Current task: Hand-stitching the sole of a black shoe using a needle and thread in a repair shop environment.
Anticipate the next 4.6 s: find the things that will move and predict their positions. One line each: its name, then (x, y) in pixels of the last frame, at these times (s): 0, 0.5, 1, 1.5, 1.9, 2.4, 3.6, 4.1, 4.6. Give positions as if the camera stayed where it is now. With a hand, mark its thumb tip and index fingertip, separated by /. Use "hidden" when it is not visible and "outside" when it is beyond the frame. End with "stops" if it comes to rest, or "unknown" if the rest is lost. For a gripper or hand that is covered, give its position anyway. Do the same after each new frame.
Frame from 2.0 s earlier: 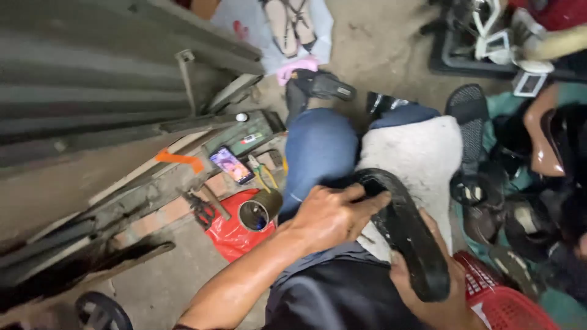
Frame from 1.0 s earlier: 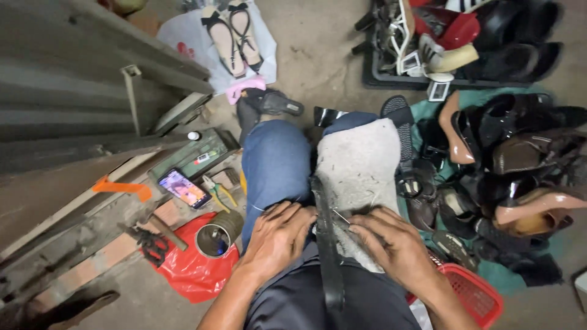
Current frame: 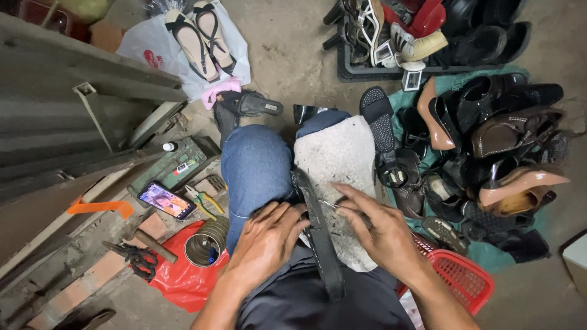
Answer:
black sandal with white stitching: (318, 234) (312, 233) (312, 233) (315, 232) (327, 226) (324, 229) (327, 228) stops
stitching awl needle: (305, 213) (263, 234) (264, 236) (287, 231) (301, 212) (167, 247) (307, 241) stops
white thread: (328, 204) (271, 211) (283, 208) (285, 219) (239, 223) (253, 214) (252, 211) (254, 209) (256, 210)
left hand: (309, 223)/(304, 213) (275, 247)/(241, 255) (282, 230)/(282, 225) (293, 225)/(284, 237) (303, 215)/(304, 211) (182, 235)/(182, 247) (292, 239)/(308, 214) (300, 236)/(310, 210) (299, 235)/(312, 214)
right hand: (341, 216)/(336, 185) (335, 218)/(324, 206) (361, 273)/(374, 278) (329, 300)/(346, 221) (344, 284)/(352, 219) (403, 200)/(410, 223) (375, 218)/(380, 237) (335, 300)/(337, 228) (336, 306)/(350, 235)

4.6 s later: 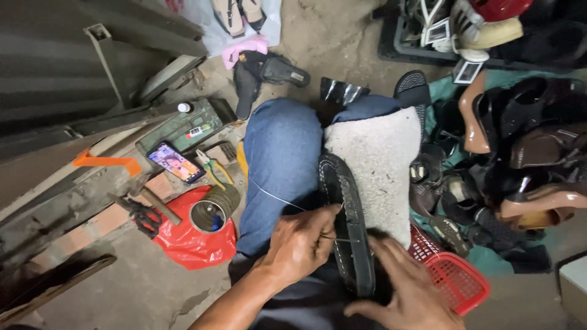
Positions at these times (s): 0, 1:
black sandal with white stitching: (348, 225) (376, 202)
stitching awl needle: (334, 239) (355, 207)
left hand: (322, 232)/(340, 213) (332, 232)/(354, 207)
right hand: (348, 308)/(371, 236) (426, 229)/(418, 235)

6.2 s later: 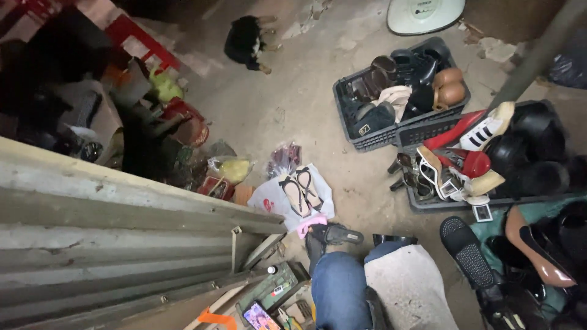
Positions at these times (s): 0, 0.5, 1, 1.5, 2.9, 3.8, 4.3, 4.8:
stitching awl needle: hidden hidden hidden outside outside (368, 324) outside outside
white thread: hidden hidden hidden (350, 324) (388, 325) outside (385, 326) (386, 329)

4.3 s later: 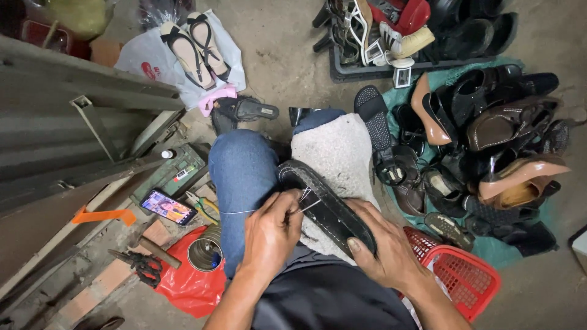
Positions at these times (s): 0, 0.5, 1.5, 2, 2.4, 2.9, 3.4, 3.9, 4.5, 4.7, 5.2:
black sandal with white stitching: (327, 208) (325, 212) (307, 228) (309, 226) (310, 224) (326, 212) (341, 200) (343, 200) (328, 213) (325, 212) (311, 224)
stitching awl needle: (301, 211) (284, 219) (303, 242) (310, 250) (309, 255) (311, 230) (312, 203) (315, 200) (302, 202) (306, 198) (289, 204)
white thread: (303, 196) (302, 199) (254, 213) (255, 220) (258, 221) (255, 215) (255, 215) (255, 215) (255, 215) hidden hidden
left hand: (293, 209)/(301, 202) (297, 218)/(302, 219) (285, 244)/(298, 220) (292, 249)/(307, 218) (296, 248)/(308, 221) (288, 230)/(294, 205) (293, 233)/(308, 208) (298, 232)/(313, 203) (286, 224)/(301, 201) (290, 215)/(307, 194) (282, 214)/(290, 201)
right hand: (350, 238)/(343, 202) (345, 247)/(343, 208) (367, 210)/(373, 192) (364, 226)/(368, 242) (363, 243)/(365, 256) (364, 259)/(361, 227) (398, 203)/(383, 192) (398, 204)/(384, 193) (337, 247)/(345, 205) (329, 246)/(341, 205) (323, 289)/(326, 223)

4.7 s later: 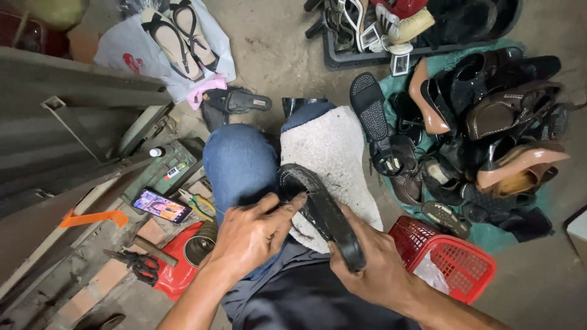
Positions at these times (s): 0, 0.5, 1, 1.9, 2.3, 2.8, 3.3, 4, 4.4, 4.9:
black sandal with white stitching: (323, 215) (308, 227) (307, 231) (312, 234) (293, 236) (293, 236) (313, 230) (321, 225) (325, 220) (315, 229)
stitching awl needle: (303, 198) (285, 205) (288, 210) (293, 218) (240, 240) (269, 243) (270, 239) (307, 236) (298, 218) (172, 248)
white thread: hidden hidden hidden (314, 208) (257, 215) (279, 225) (250, 216) (256, 218) (246, 218) (255, 226)
left hand: (287, 216)/(304, 194) (278, 216)/(286, 202) (282, 215)/(287, 205) (293, 231)/(293, 216) (253, 253)/(224, 255) (293, 250)/(268, 241) (282, 242)/(271, 248) (308, 235)/(301, 244) (302, 219)/(305, 213) (190, 249)/(189, 257)
right hand: (329, 248)/(340, 205) (322, 290)/(324, 222) (322, 208)/(326, 196) (333, 215)/(325, 189) (320, 220)/(312, 200) (366, 278)/(370, 282) (345, 261)/(345, 215) (349, 253)/(342, 218) (350, 250)/(346, 219) (355, 250)/(348, 233)

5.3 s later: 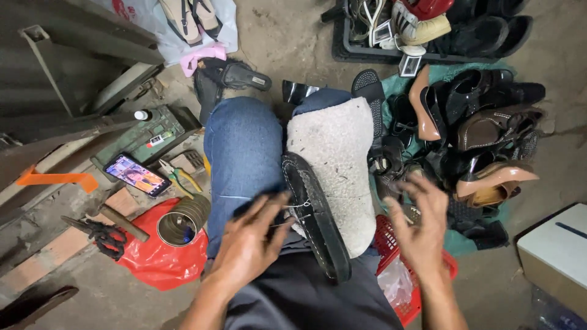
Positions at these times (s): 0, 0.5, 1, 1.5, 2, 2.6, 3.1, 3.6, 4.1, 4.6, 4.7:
black sandal with white stitching: (316, 217) (318, 216) (320, 216) (318, 214) (343, 194) (344, 195) (340, 203) (324, 210) (297, 201) (278, 181) (271, 176)
stitching awl needle: (280, 223) (308, 239) (305, 245) (316, 242) (307, 193) (325, 194) (309, 195) hidden hidden hidden hidden
white thread: (266, 202) (254, 206) (249, 203) (251, 200) (251, 200) (251, 200) (251, 200) (251, 200) hidden hidden hidden
left hand: (288, 223)/(289, 199) (292, 239)/(310, 211) (295, 242)/(310, 211) (298, 235)/(313, 209) (292, 216)/(303, 190) (303, 224)/(321, 196) (288, 220)/(312, 197) (295, 206)/(313, 191) (270, 198)/(278, 195) (267, 182)/(266, 188) (259, 177)/(261, 186)
right hand: (385, 204)/(396, 188) (376, 228)/(372, 246) (345, 280)/(351, 208) (329, 289)/(342, 246) (398, 198)/(383, 191) (382, 201)/(375, 188) (355, 234)/(361, 195) (330, 240)/(345, 201) (289, 238)/(305, 178) (313, 189)/(305, 175) (312, 186)/(300, 186)

